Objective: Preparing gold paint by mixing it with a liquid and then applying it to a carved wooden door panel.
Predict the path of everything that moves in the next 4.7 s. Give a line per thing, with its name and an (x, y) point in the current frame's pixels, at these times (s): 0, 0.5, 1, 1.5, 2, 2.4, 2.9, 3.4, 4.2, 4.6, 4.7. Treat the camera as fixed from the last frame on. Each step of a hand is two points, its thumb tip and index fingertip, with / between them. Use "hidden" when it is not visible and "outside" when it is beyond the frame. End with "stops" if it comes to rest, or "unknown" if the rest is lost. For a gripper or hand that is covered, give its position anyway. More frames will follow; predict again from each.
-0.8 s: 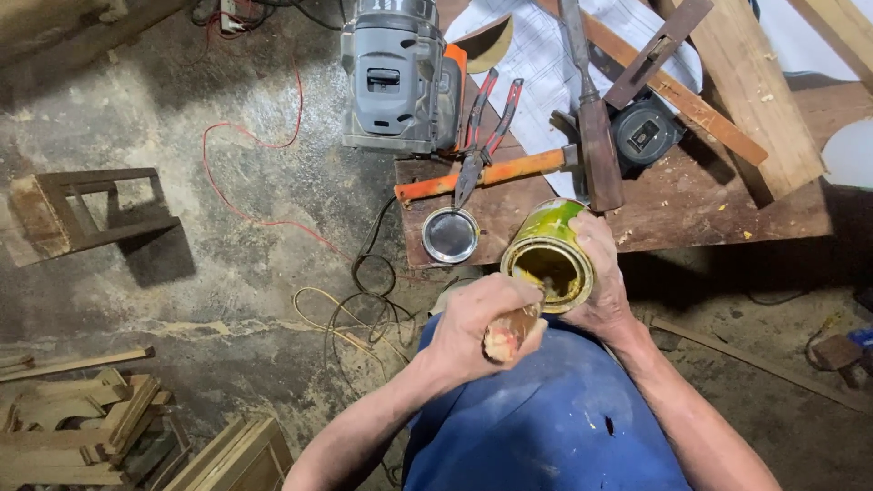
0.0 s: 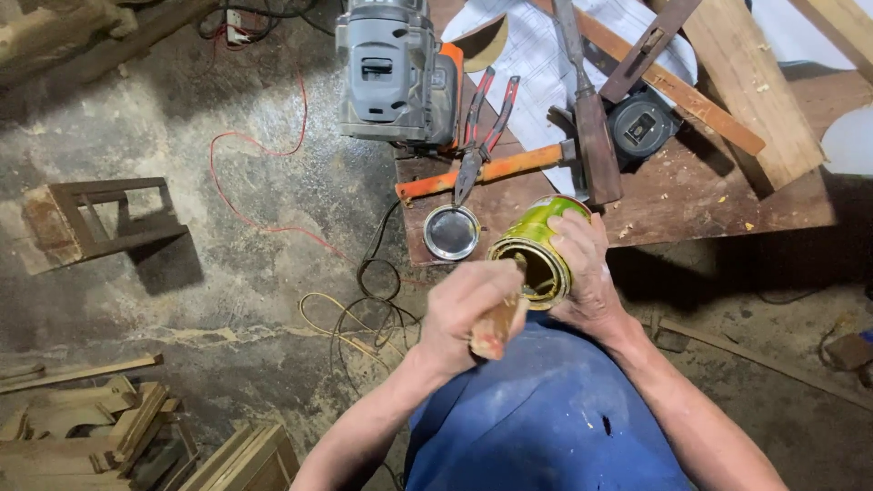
green-yellow paint can: (537, 259) (526, 258) (468, 376) (360, 380) (446, 306) (542, 234) (538, 228) (538, 228) (492, 283) (270, 287) (143, 317)
wooden-handled chisel: (501, 316) (471, 319) outside (330, 402) (388, 337) (514, 243) (499, 243) (497, 249) (372, 308) (54, 313) (52, 301)
left hand: (525, 318)/(521, 287) (502, 308)/(493, 287) outside (349, 400)/(341, 381) (427, 342)/(415, 318) (536, 252)/(529, 233) (532, 248)/(525, 227) (529, 255)/(521, 228) (400, 326)/(405, 266) (77, 326)/(122, 279) (74, 307)/(112, 267)
right hand: (520, 282)/(551, 238) (517, 294)/(533, 239) (461, 437)/(469, 371) (367, 448)/(348, 365) (414, 345)/(454, 283) (541, 266)/(594, 213) outside outside (490, 280)/(493, 249) (263, 318)/(276, 282) (130, 345)/(125, 272)

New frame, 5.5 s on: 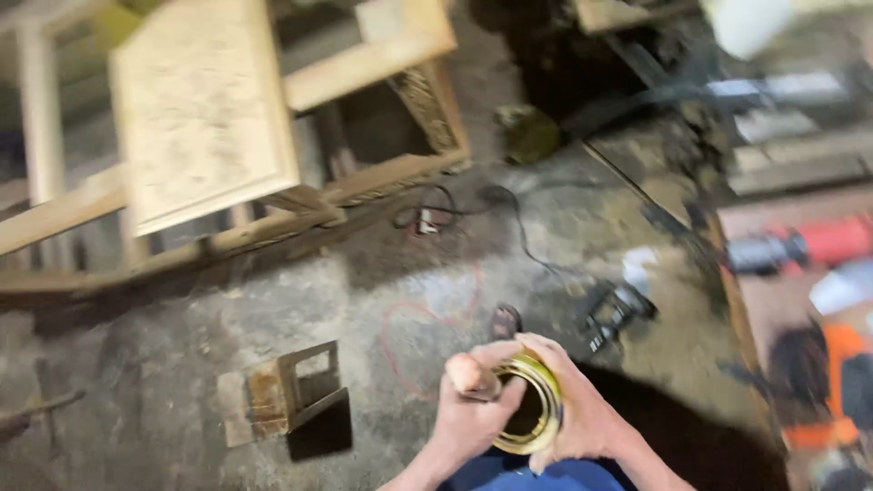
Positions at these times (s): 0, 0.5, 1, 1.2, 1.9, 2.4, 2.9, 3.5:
green-yellow paint can: (522, 402) (458, 288) (382, 222) (334, 194) (354, 63) outside (419, 2) outside
wooden-handled chisel: (476, 381) (337, 280) (259, 215) (229, 195) (250, 70) outside outside outside
left hand: (518, 379)/(519, 353) (377, 279)/(391, 257) (248, 207)/(281, 205) (225, 183)/(255, 186) (252, 57)/(257, 57) outside outside outside
right hand: (539, 471)/(520, 342) (464, 329)/(452, 246) (384, 259)/(389, 184) (330, 229)/(345, 160) (331, 98)/(366, 33) (352, 4)/outside (397, 31)/outside outside

